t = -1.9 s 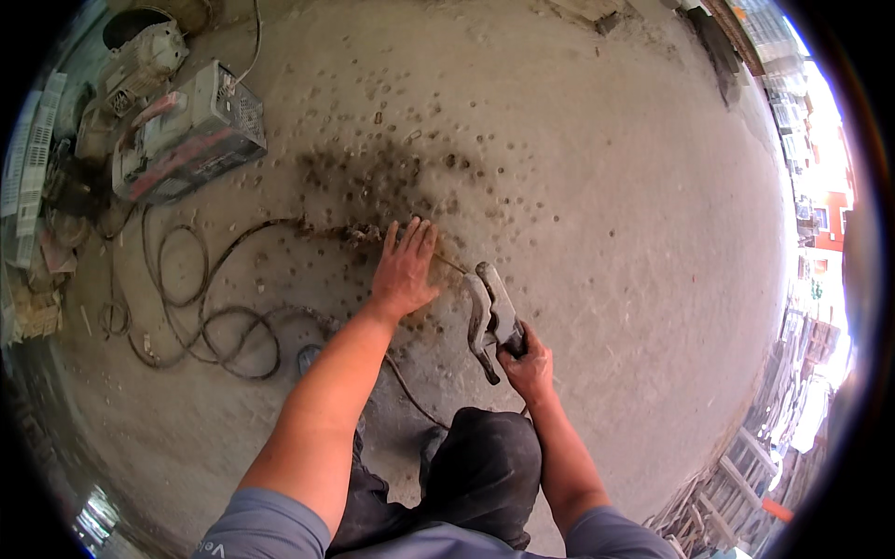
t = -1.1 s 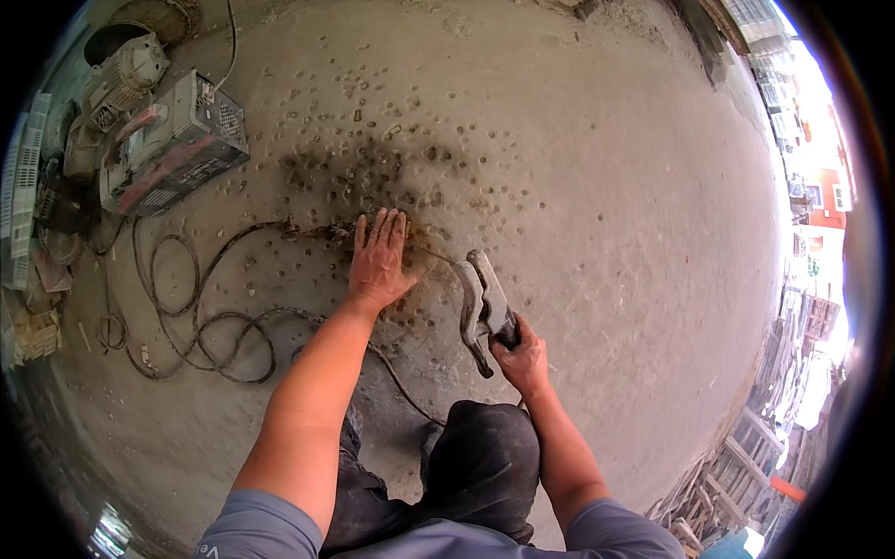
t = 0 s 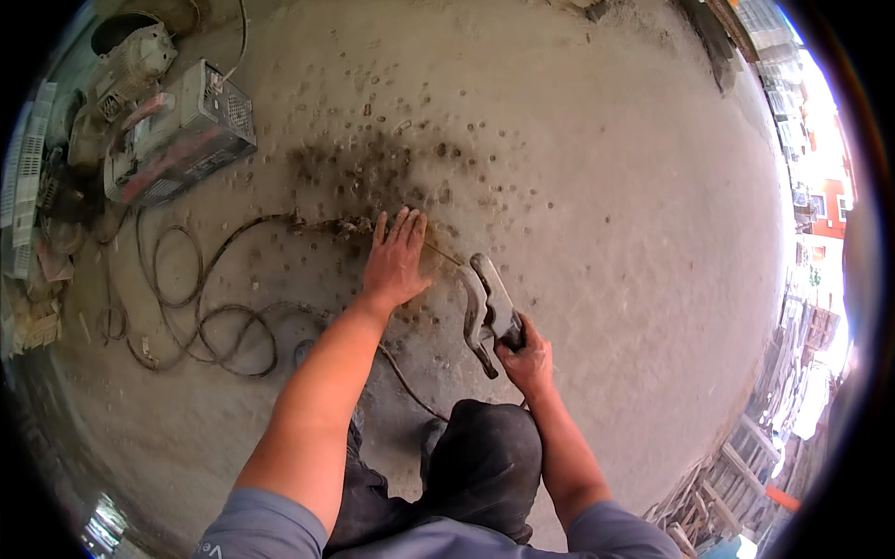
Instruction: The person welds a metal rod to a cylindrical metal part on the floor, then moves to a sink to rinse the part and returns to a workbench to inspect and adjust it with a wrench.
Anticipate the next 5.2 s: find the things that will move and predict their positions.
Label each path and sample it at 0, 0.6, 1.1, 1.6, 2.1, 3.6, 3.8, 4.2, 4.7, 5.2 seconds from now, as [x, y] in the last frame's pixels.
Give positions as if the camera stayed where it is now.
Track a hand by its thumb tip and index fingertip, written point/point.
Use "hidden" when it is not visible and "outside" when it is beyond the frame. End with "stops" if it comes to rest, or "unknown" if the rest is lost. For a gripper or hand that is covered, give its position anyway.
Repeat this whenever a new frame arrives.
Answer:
left hand: [430, 275]/[421, 214] [430, 277]/[422, 212] [428, 274]/[416, 213] [427, 277]/[415, 215] [423, 271]/[405, 211] [420, 269]/[403, 209] [420, 268]/[404, 208] [425, 270]/[407, 210] [423, 277]/[413, 214] [428, 271]/[415, 212]

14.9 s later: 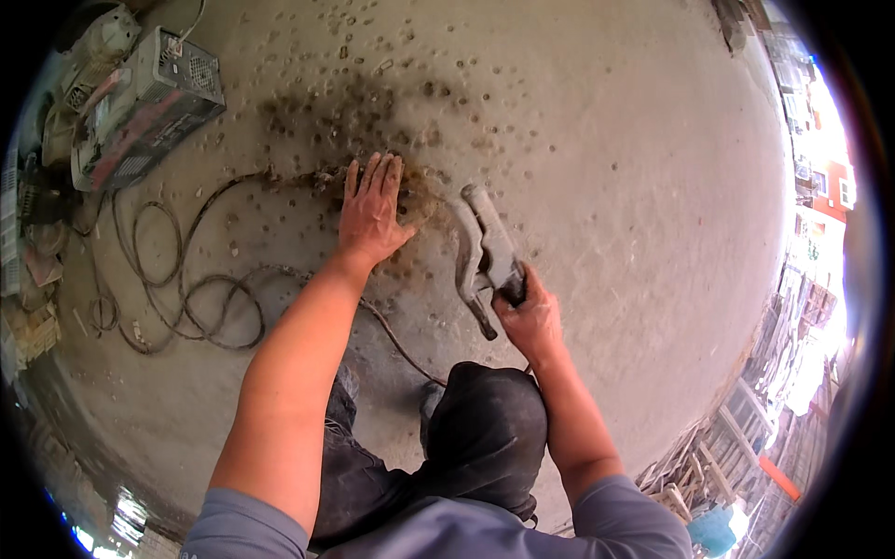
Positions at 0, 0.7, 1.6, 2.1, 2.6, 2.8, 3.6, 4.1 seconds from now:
welding electrode holder: [487, 250] [481, 261] [489, 254] [483, 259] [492, 254] [487, 257] [515, 238] [512, 249]
left hand: [414, 221]/[396, 156] [417, 224]/[402, 159] [424, 225]/[406, 157] [420, 223]/[400, 158] [413, 219]/[392, 155] [414, 223]/[397, 158] [421, 243]/[413, 212] [343, 203]/[321, 169]
right hand: [497, 295]/[512, 258] [495, 298]/[508, 264] [499, 296]/[513, 263] [498, 295]/[510, 262] [503, 296]/[515, 262] [500, 298]/[511, 261] [522, 287]/[536, 256] [519, 294]/[533, 263]

